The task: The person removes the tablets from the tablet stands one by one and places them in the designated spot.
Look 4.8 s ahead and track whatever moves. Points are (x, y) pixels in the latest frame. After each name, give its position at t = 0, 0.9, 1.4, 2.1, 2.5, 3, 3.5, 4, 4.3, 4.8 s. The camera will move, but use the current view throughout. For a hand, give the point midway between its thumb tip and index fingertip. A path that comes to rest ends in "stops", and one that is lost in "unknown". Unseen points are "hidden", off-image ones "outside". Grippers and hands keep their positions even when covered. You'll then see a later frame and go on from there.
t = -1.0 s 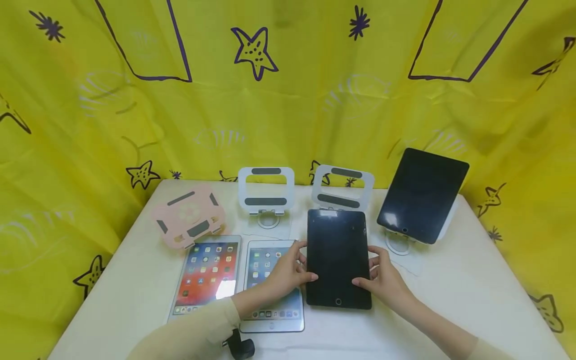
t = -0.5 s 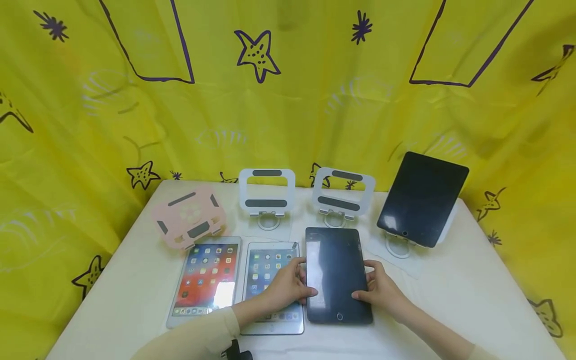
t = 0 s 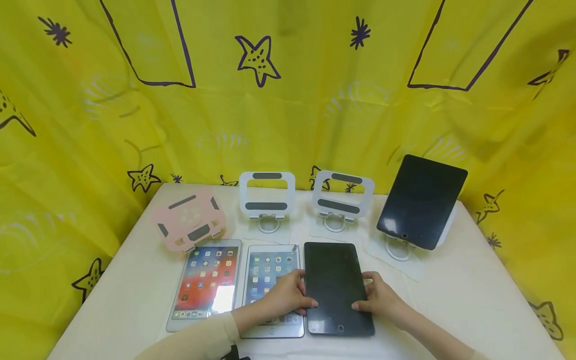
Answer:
black tablet: (337, 288) (350, 290) stops
left hand: (316, 288) (323, 275) (344, 259) (366, 230) (378, 218) (392, 217) (395, 216) (396, 215) (391, 213) (398, 211)
right hand: (364, 292) (369, 287) (388, 260) (429, 241) (443, 233) (443, 231) (436, 230) (439, 230) (438, 229) (442, 226)

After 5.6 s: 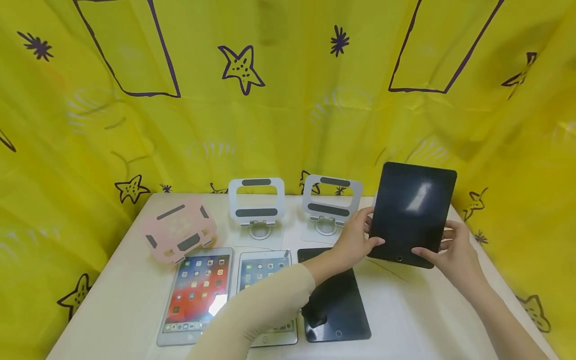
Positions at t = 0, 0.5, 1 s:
black tablet: (411, 215) (395, 240) (377, 270)
left hand: (385, 226) (376, 250) (359, 282)
right hand: (435, 238) (424, 260) (407, 285)

